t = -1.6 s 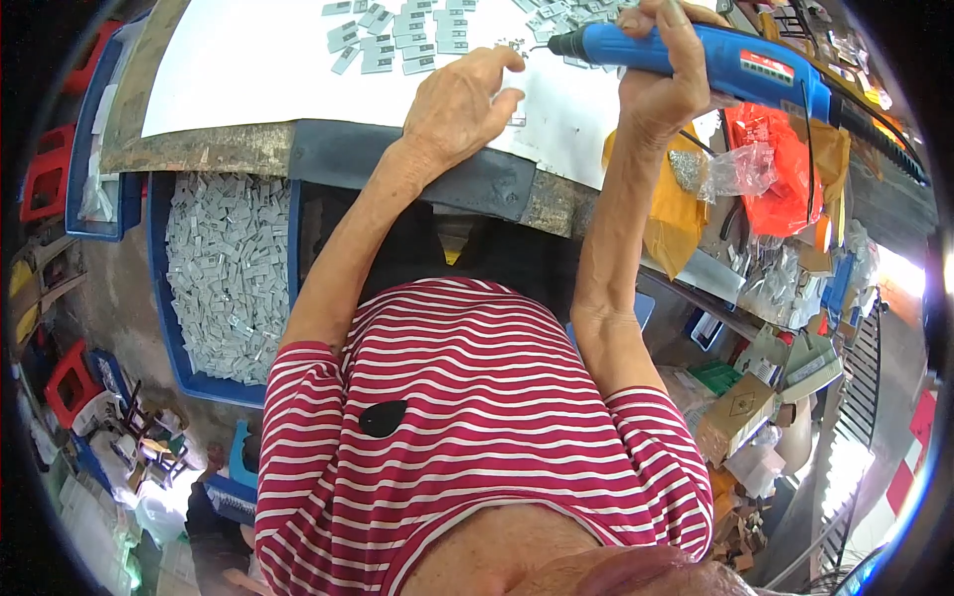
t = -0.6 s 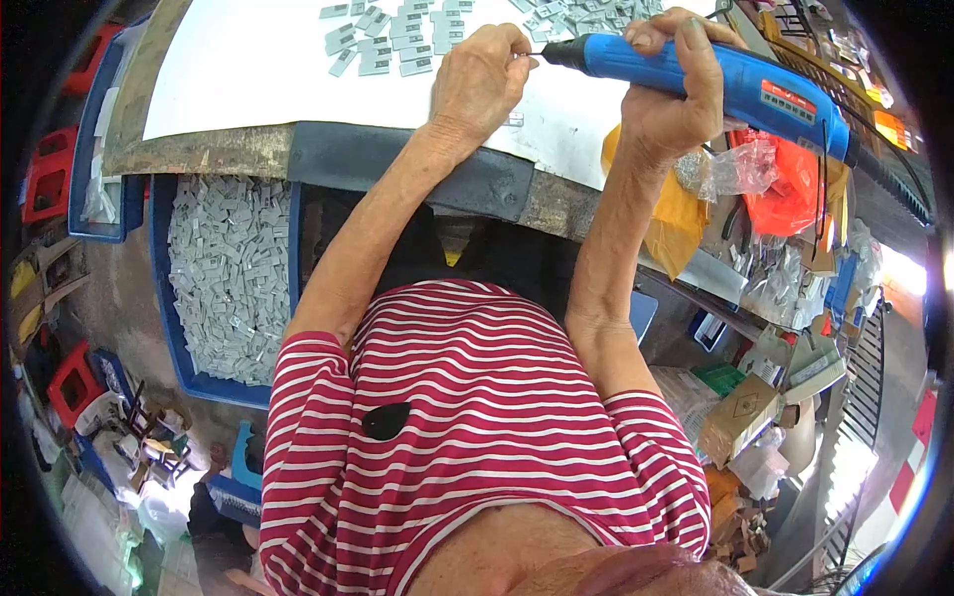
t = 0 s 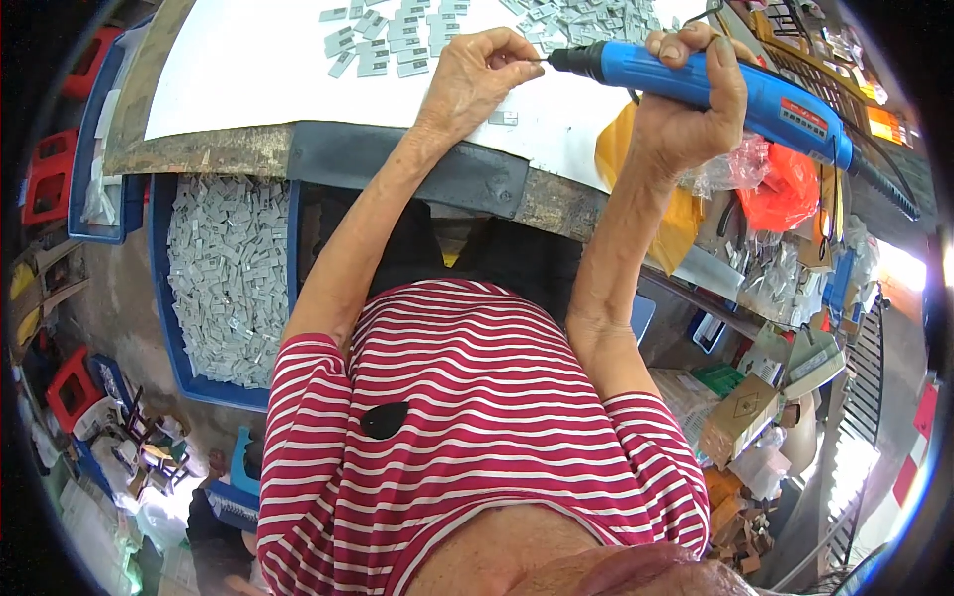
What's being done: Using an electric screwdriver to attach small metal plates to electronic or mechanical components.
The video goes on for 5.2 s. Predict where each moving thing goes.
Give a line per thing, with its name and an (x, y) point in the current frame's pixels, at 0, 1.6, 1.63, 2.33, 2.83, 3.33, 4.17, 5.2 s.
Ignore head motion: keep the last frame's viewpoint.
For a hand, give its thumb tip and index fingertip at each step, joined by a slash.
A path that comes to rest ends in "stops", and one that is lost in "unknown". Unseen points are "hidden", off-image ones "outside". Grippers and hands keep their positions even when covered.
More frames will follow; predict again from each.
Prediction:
blue electric screwdriver: (713, 85) (693, 96) (693, 97) (691, 98) (670, 57) (635, 29) (615, 18) (622, 37)
small gray rectangular plate: (438, 51) (438, 51) (438, 51) (442, 78) (491, 85) (490, 87) (492, 86) (499, 85)
left hand: (542, 75)/(536, 66) (402, 75)/(399, 62) (402, 76)/(399, 63) (438, 78)/(438, 69) (488, 84)/(487, 76) (495, 85)/(490, 73) stops
right hand: (726, 56)/(729, 43) (690, 56)/(696, 47) (689, 56)/(695, 46) (687, 59)/(694, 50) (637, 12)/(655, 3) (640, 1)/outside outside (545, 22)/outside

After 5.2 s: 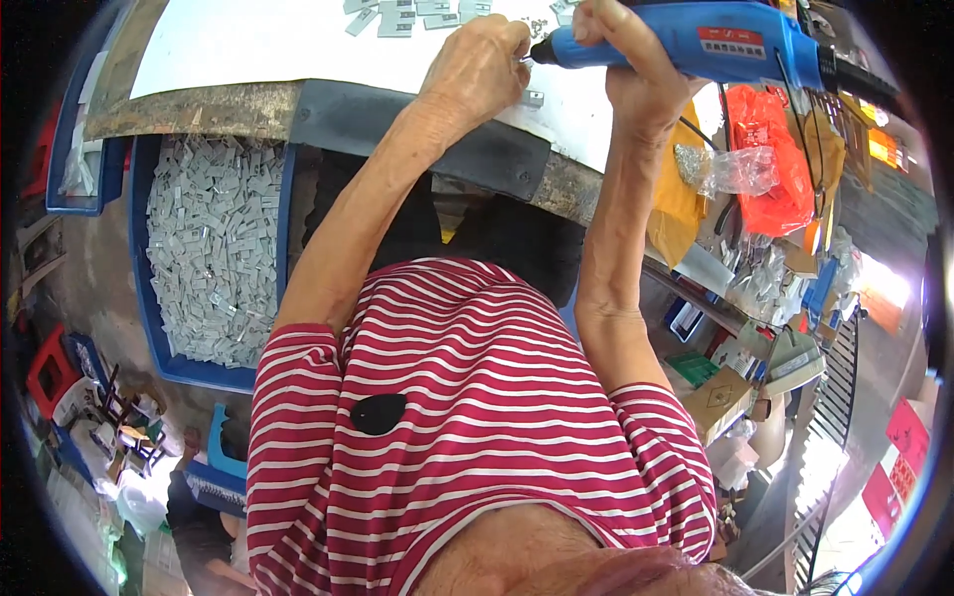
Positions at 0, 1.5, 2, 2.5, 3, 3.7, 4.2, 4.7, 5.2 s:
blue electric screwdriver: (683, 40) (711, 62) (715, 69) (730, 85) (730, 85) (730, 89) (736, 96) (731, 100) (728, 101)
small gray rectangular plate: (526, 63) (543, 111) stops
left hand: (516, 64)/(513, 47) (530, 100)/(527, 92) (533, 86)/(532, 76) (541, 53)/(541, 32) (545, 55)/(538, 38) (549, 61)/(543, 49) (537, 64)/(535, 46) (468, 29)/(480, 13) (472, 38)/(485, 23)
right hand: (608, 9)/outside (692, 18)/(714, 13) (700, 29)/(717, 23) (738, 53)/(744, 45) (740, 53)/(747, 45) (733, 55)/(740, 44) (742, 61)/(745, 49) (734, 65)/(737, 54) (729, 64)/(736, 53)

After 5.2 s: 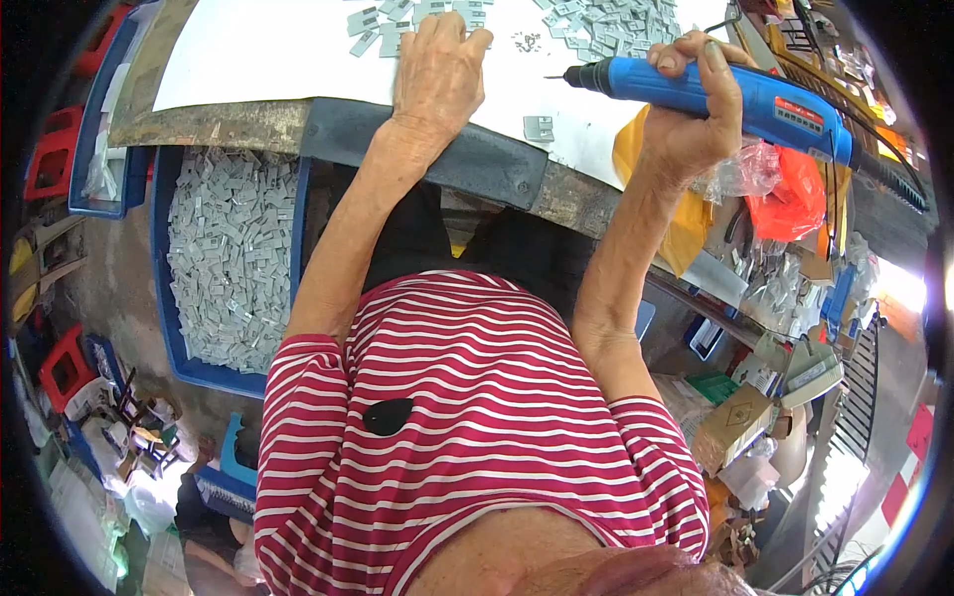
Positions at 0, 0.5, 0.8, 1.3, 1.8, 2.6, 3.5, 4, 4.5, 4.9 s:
blue electric screwdriver: (715, 97) (715, 96) (712, 89) (680, 47) (659, 28) (645, 21) (657, 43) (685, 69) (699, 86) (719, 102)
small gray rectangular plate: (483, 43) (494, 55) (511, 78) (514, 81) (515, 83) (516, 83) (517, 84) (515, 85) (509, 83) hidden
left hand: (473, 55)/(484, 40) (484, 57)/(490, 44) (502, 73)/(502, 64) (509, 79)/(506, 70) (508, 81)/(506, 70) (509, 82)/(507, 70) (512, 81)/(512, 70) (509, 82)/(513, 72) (527, 90)/(523, 75) (534, 90)/(527, 80)
right hand: (712, 58)/(719, 47) (709, 59)/(717, 47) (706, 51)/(709, 36) (692, 17)/outside outside outside (624, 4)/outside (652, 27)/(665, 8) (686, 40)/(697, 22) (750, 80)/(757, 64)

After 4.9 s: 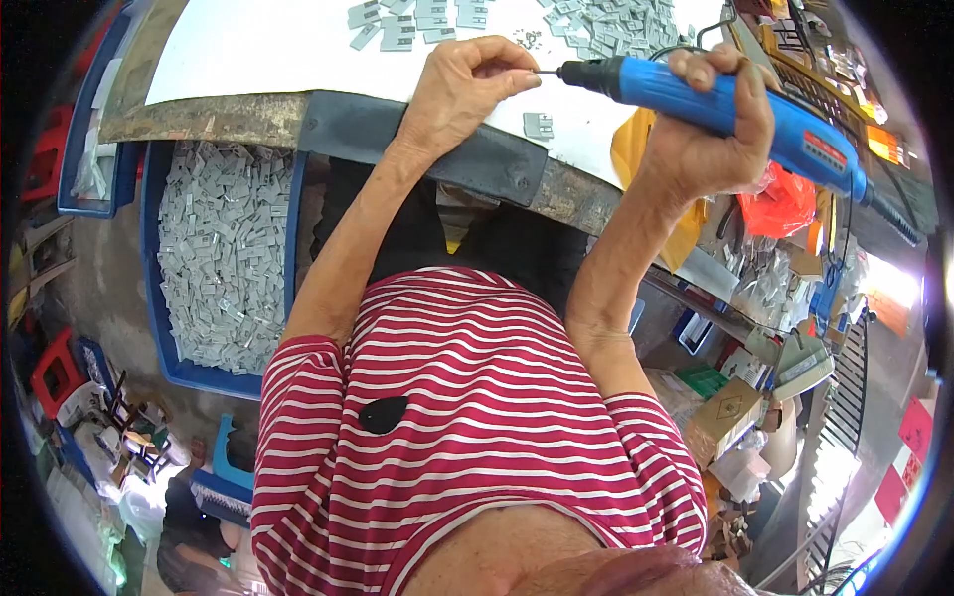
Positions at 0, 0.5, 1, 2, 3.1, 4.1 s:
blue electric screwdriver: (723, 106) (743, 123) (751, 125) (745, 119) (735, 118) (732, 111)
left hand: (538, 87)/(531, 78) (534, 87)/(542, 73) (549, 98)/(557, 94) (547, 98)/(550, 89) (544, 102)/(544, 92) (524, 79)/(524, 63)
right hand: (754, 87)/(761, 72) (790, 119)/(803, 97) (787, 114)/(792, 77) (777, 100)/(783, 71) (754, 93)/(765, 61) (740, 74)/(741, 51)

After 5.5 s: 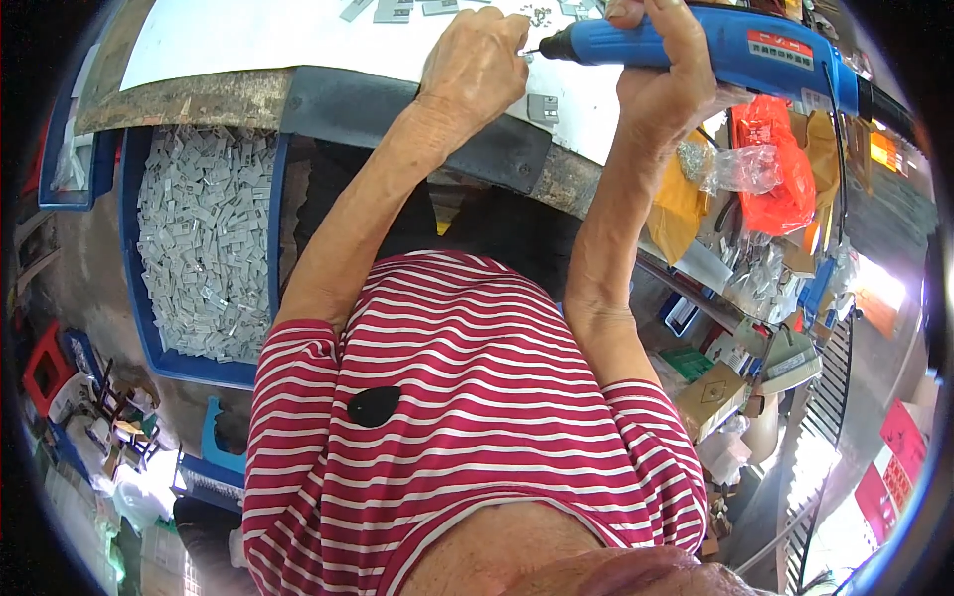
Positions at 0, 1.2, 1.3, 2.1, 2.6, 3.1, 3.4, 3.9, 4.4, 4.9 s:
blue electric screwdriver: (707, 49) (690, 36) (682, 33) (701, 68) (693, 57) (687, 54) (700, 69) (749, 99) (720, 53) (727, 81)
small gray rectangular plate: (526, 60) (525, 57) (525, 56) (526, 58) (527, 59) (520, 61) (533, 62) (522, 64) (544, 91) (538, 89)
left hand: (517, 59)/(510, 45) (516, 50)/(508, 50) (516, 49)/(508, 50) (514, 50)/(508, 49) (517, 58)/(510, 48) (507, 59)/(500, 46) (521, 62)/(515, 49) (519, 61)/(510, 50) (533, 85)/(531, 77) (535, 52)/(533, 27)
right hand: (695, 3)/outside outside outside outside (621, 14)/outside (647, 42)/(675, 17) (624, 24)/(665, 4) (721, 49)/(727, 30) (691, 2)/outside (718, 37)/(729, 21)

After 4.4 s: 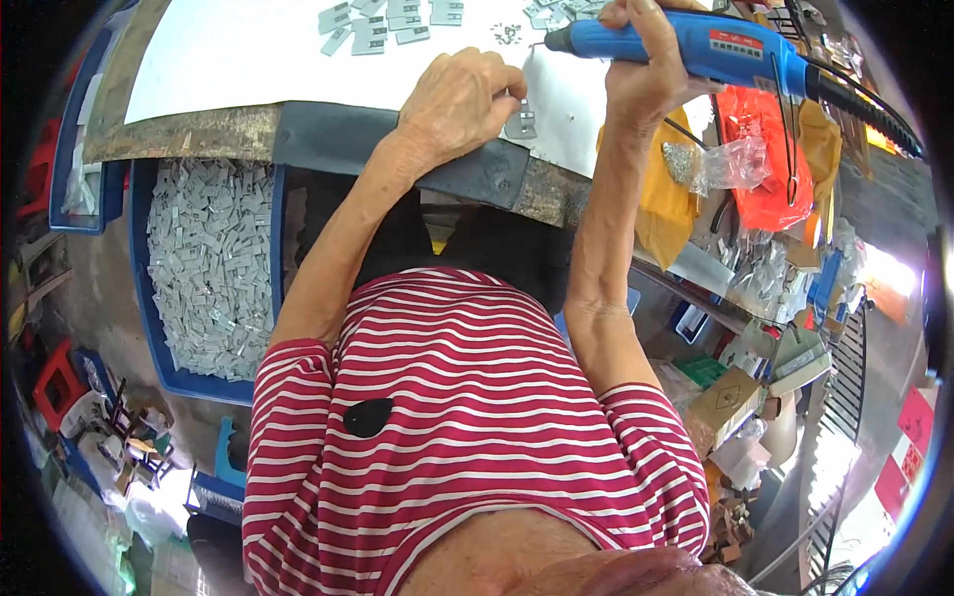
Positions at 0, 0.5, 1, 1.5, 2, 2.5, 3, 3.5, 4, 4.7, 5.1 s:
blue electric screwdriver: (683, 46) (692, 74) (696, 82) (695, 83) (690, 80) (691, 82) (688, 80) (686, 82) (693, 84) stops
left hand: (510, 102)/(509, 94) (509, 69)/(506, 45) (510, 69)/(501, 54) (508, 69)/(497, 60) (508, 69)/(498, 62) (509, 71)/(497, 62) stops
right hand: outside (675, 29)/(687, 11) (696, 52)/(706, 33) (693, 52)/(699, 32) (686, 46)/(686, 25) (687, 39)/(699, 22) (681, 36)/(695, 22) (672, 36)/(688, 19) (682, 37)/(696, 21) (684, 45)/(683, 28) (686, 45)/(686, 32)

